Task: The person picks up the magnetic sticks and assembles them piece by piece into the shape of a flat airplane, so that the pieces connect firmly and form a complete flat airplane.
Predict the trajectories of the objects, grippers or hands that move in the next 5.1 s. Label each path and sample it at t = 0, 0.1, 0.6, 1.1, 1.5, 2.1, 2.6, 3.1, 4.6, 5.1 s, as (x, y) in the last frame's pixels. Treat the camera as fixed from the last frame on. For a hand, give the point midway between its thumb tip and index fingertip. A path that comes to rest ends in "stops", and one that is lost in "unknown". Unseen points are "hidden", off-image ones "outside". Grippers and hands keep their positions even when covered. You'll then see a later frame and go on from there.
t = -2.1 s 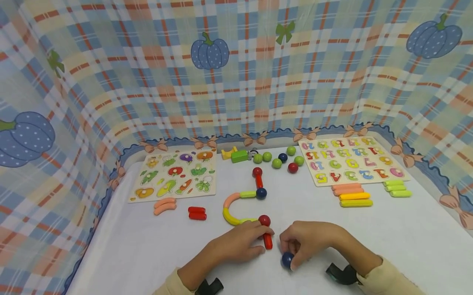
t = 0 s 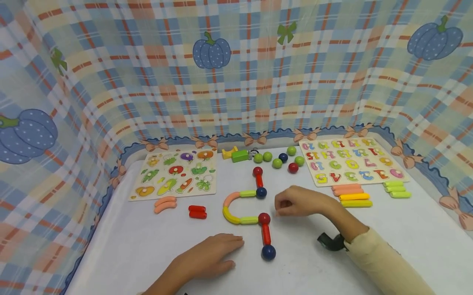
curved pink magnetic stick: (165, 199) (165, 199) (165, 199) (163, 202) (169, 203) (247, 166) (269, 164) stops
curved pink magnetic stick: (165, 205) (165, 205) (165, 205) (165, 205) (165, 205) (165, 205) (165, 205) (165, 205) (202, 206) (278, 230)
left hand: (243, 254) (236, 259) (234, 263) stops
right hand: (277, 214) (264, 202) (179, 196) (178, 203) (178, 199) (251, 168) (275, 165) (266, 164) (204, 205) (277, 225)

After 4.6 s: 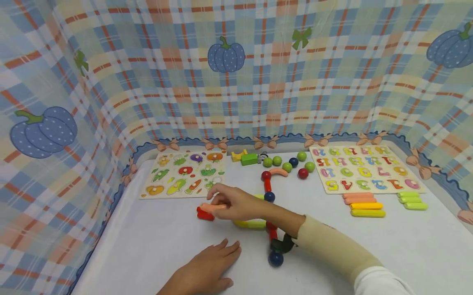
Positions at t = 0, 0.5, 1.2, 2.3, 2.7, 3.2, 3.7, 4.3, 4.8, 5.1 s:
curved pink magnetic stick: (213, 207) (288, 235) (294, 252) (294, 258) stops
dark blue magnetic ball: (293, 162) (293, 162) (293, 162) (293, 162) (293, 162) (293, 162) (292, 160) (299, 173) (293, 173) (293, 176)
right hand: (214, 207) (287, 231) (294, 250) (298, 204) (302, 169) (297, 167) (292, 161) (295, 173) (293, 172) (301, 171)

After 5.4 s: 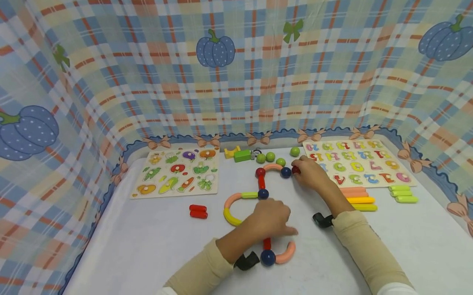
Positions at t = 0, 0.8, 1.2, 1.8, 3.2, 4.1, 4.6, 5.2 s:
curved pink magnetic stick: (287, 255) (290, 256) (289, 258) (289, 258) (289, 258) (295, 253) (296, 261) (290, 272)
red magnetic ball: (296, 170) (295, 237) (296, 240) (296, 240) (296, 240) (298, 242) (301, 248) (306, 263)
long yellow magnetic stick: (365, 207) (365, 207) (360, 208) (354, 208) (291, 187) stops
long orange-yellow magnetic stick: (361, 200) (361, 200) (361, 200) (361, 200) (361, 200) (309, 214) (299, 223) (301, 238)
left hand: (289, 227) (280, 263) (284, 243) (289, 173) (286, 176) (290, 271) (287, 268) (280, 270)
right hand: (294, 170) (294, 235) (321, 213) (357, 208) (310, 185) (310, 212) (299, 221) (304, 236)

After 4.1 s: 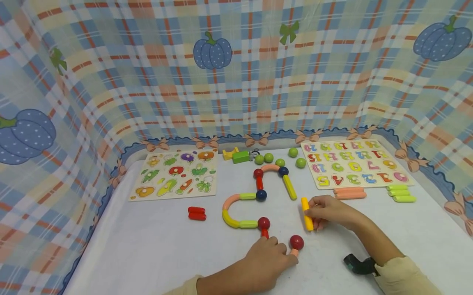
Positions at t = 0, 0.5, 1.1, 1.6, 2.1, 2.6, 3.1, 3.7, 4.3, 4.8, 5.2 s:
curved pink magnetic stick: (293, 254) (295, 262) (289, 273) (285, 273) stops
red magnetic ball: (296, 243) (300, 249) (305, 264) stops
long orange-yellow magnetic stick: (307, 214) (297, 224) (300, 239) stops
short red magnetic stick: (197, 210) (197, 210) (197, 210) (197, 210) (197, 210) (197, 210) (198, 209) (200, 208) (272, 186) (273, 194) (270, 195)
short red magnetic stick: (197, 217) (197, 217) (197, 217) (197, 217) (197, 217) (197, 217) (197, 217) (197, 217) (197, 217) (197, 217) (210, 213)
left hand: (288, 272) (285, 269) (279, 271) (288, 254) (286, 252) (261, 220) (209, 204) (203, 208) (271, 189) (273, 194) (225, 204)
right hand: (308, 213) (298, 222) (303, 237) (296, 200) (289, 198) stops

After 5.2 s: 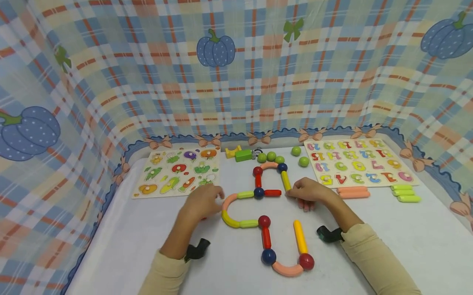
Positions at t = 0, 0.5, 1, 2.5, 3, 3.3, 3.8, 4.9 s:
short red magnetic stick: (212, 212) (226, 208) (279, 215) (278, 221) stops
green magnetic ball: (304, 161) (304, 161) (304, 161) (287, 195) stops
green magnetic ball: (279, 160) (279, 160) (279, 160) (279, 160) (279, 160) (279, 160) (279, 160) (298, 211)
left hand: (227, 203) (230, 212) (279, 218) (278, 195) (285, 198) (283, 199) (283, 200) (310, 266)
right hand: (291, 196) (295, 204) (301, 197) (290, 194) (287, 179) (284, 177) (287, 153) (294, 208)

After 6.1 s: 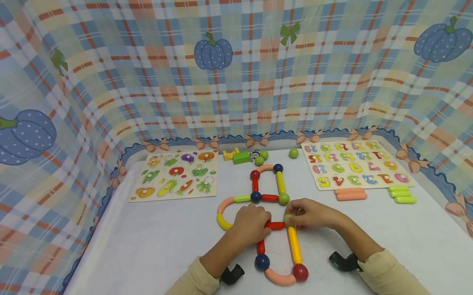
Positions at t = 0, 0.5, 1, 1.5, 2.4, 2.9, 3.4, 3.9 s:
straight pink magnetic stick: (350, 191) (350, 191) (350, 191) (340, 192) (302, 200) (302, 200) (302, 200) (311, 204)
straight pink magnetic stick: (352, 197) (352, 197) (352, 197) (352, 197) (353, 207) (298, 220) (306, 217) (308, 217)
green magnetic ball: (293, 153) (293, 153) (293, 153) (293, 153) (293, 153) (293, 153) (293, 153) (306, 170)
left hand: (270, 227) (271, 221) (264, 198) (277, 199) (284, 210) (287, 223) (300, 214) (307, 219)
right hand: (287, 219) (289, 215) (316, 182) (337, 193) (347, 208) (300, 221) (300, 165) (302, 175)

